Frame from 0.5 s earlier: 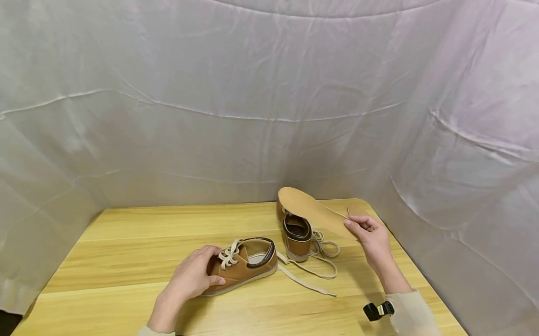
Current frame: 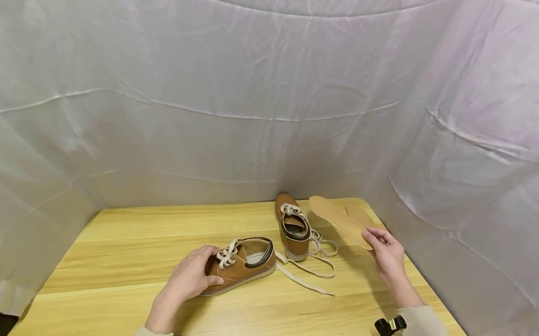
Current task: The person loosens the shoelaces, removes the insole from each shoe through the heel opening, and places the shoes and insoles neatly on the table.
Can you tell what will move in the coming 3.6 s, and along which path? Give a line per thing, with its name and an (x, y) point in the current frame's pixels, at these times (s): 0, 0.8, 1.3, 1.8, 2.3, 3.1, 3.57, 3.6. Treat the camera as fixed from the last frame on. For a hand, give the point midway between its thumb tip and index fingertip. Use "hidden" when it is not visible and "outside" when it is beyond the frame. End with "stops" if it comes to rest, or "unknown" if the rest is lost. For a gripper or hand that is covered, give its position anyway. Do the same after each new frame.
tan insole: (341, 222) (352, 233) (348, 236) stops
right hand: (365, 230) (368, 242) (364, 247) (362, 250) (364, 251) (332, 217) (289, 219) unknown

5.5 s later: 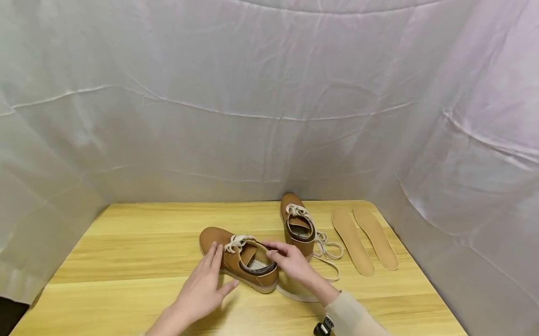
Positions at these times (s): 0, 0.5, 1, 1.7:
left hand: (232, 262) (242, 272) (241, 259) unknown
right hand: (266, 248) (261, 256) (259, 258) unknown

